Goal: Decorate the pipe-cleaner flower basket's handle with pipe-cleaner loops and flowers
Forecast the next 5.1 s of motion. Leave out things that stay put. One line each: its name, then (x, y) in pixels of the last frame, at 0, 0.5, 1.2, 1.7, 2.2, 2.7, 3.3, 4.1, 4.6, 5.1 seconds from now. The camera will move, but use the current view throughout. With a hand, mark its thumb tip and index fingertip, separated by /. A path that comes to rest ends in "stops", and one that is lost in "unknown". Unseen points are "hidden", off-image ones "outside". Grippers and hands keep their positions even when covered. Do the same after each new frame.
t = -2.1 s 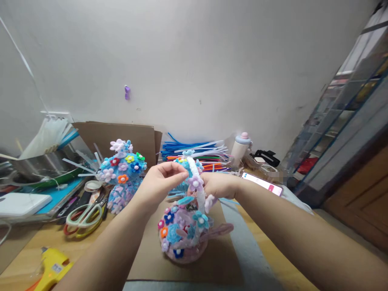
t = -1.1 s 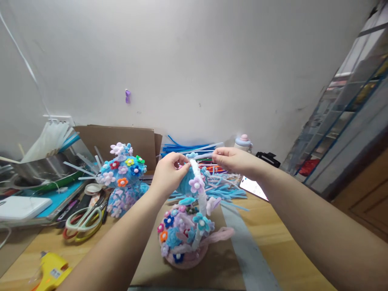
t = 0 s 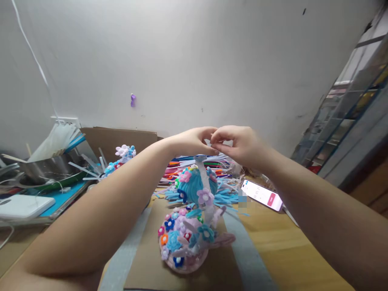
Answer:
thin string of white pearl beads: (213, 143) (215, 122) (194, 116) (174, 156) (134, 242) (184, 203) (186, 267) (172, 268) (144, 213) (217, 180)
left hand: (217, 153)/(226, 141) (220, 131)/(220, 135) (165, 117)/(169, 109) (131, 165)/(137, 158) (149, 200)/(157, 191) (166, 213)/(176, 208) (180, 219)/(196, 207) (169, 214)/(174, 224) (161, 201)/(160, 201) (166, 205)/(176, 205)
right hand: (214, 145)/(213, 147) (225, 145)/(228, 124) (237, 127)/(225, 125) (213, 151)/(207, 150) outside (219, 188)/(214, 189) (197, 203)/(190, 202) (210, 189)/(210, 195) (214, 182)/(212, 178) (232, 184)/(234, 173)

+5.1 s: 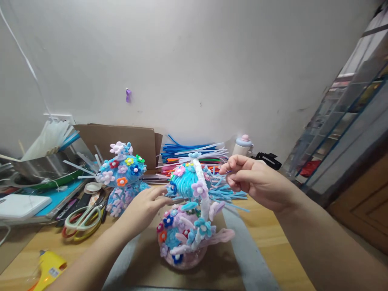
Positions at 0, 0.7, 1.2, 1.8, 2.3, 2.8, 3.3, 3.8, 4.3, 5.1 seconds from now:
thin string of white pearl beads: (215, 177) (241, 200) (182, 217) (158, 200) (157, 265) (166, 239) (174, 218) (177, 215) (174, 214) (227, 189)
left hand: (163, 203)/(174, 202) (273, 243)/(246, 191) (161, 211)/(165, 220) (144, 202)/(145, 210) (177, 220)/(177, 225) (190, 225)/(190, 220) (180, 222)/(178, 222) (177, 214)/(174, 215) (167, 218)/(172, 216) (171, 213)/(172, 217)
right hand: (231, 180)/(233, 170) (235, 171)/(217, 171) (213, 203)/(191, 179) (227, 196)/(222, 196) (211, 185)/(202, 196) unknown

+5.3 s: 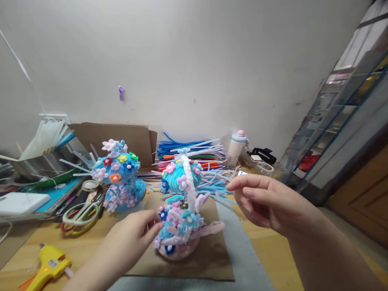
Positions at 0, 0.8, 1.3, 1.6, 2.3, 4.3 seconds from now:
thin string of white pearl beads: (217, 194) (231, 276) (215, 263) outside (152, 274) hidden
left hand: (163, 224)/(162, 230) outside outside (169, 279)/(175, 282) (175, 223)/(171, 229) (174, 205)/(182, 200)
right hand: (241, 190)/(229, 190) (244, 196)/(225, 178) (252, 199)/(232, 180) outside/(190, 228) outside/(156, 253) (182, 214)/(182, 211)

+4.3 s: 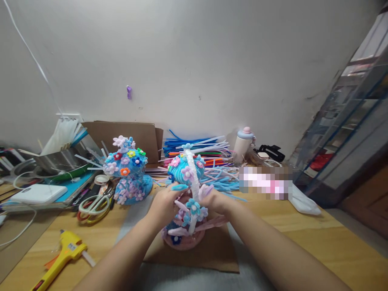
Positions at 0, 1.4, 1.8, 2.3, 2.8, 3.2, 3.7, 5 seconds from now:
thin string of white pearl beads: hidden hidden hidden (175, 191) (217, 206) (220, 240) (215, 204) outside
left hand: (179, 198)/(188, 194) (186, 197)/(189, 197) (191, 197)/(190, 197) (176, 190)/(174, 190) (168, 197)/(170, 197) (173, 222)/(179, 224) (169, 231)/(178, 234) (190, 228)/(200, 209)

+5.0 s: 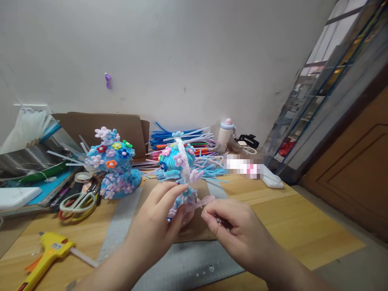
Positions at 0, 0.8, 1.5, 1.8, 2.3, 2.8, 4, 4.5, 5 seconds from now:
thin string of white pearl beads: (211, 263) (178, 241) (167, 189) (164, 183) (165, 180) (164, 176) (171, 183) (180, 182) (190, 182)
left hand: (181, 204)/(188, 188) (183, 204)/(191, 201) (164, 181)/(165, 187) (162, 177)/(164, 181) (164, 175)/(165, 180) (166, 171)/(167, 172) (172, 183)/(174, 184) (174, 193)/(179, 196) (185, 194)/(192, 187)
right hand: (206, 216)/(209, 229) (179, 219)/(172, 212) (202, 223)/(191, 210) (198, 218)/(187, 204) (188, 197)/(191, 193) (185, 193)/(187, 192) (193, 183)/(189, 187) (181, 193)/(176, 190) (182, 187)/(181, 188)

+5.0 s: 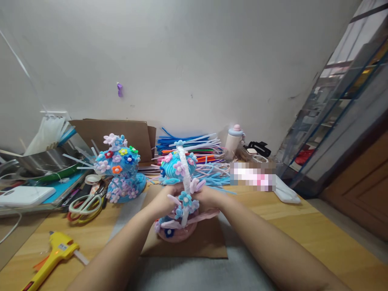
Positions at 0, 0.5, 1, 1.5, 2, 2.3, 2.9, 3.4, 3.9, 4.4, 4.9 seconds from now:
thin string of white pearl beads: (193, 192) (202, 191) (236, 198) (262, 234) (254, 258) (212, 281) outside outside (136, 263) hidden hidden
left hand: (187, 205)/(195, 197) (169, 198)/(171, 193) (171, 231)/(171, 225) (228, 259)/(226, 240) (231, 218)/(250, 233) (206, 246)/(217, 264) (182, 241)/(193, 245) (168, 245)/(174, 244) (161, 215)/(162, 215) (176, 207)/(176, 207) (181, 204)/(181, 204)
right hand: (185, 196)/(184, 197) (209, 190)/(203, 192) (244, 192)/(240, 195) (291, 205)/(286, 196) outside outside outside outside (209, 274)/(202, 271) (205, 196)/(201, 197) unknown

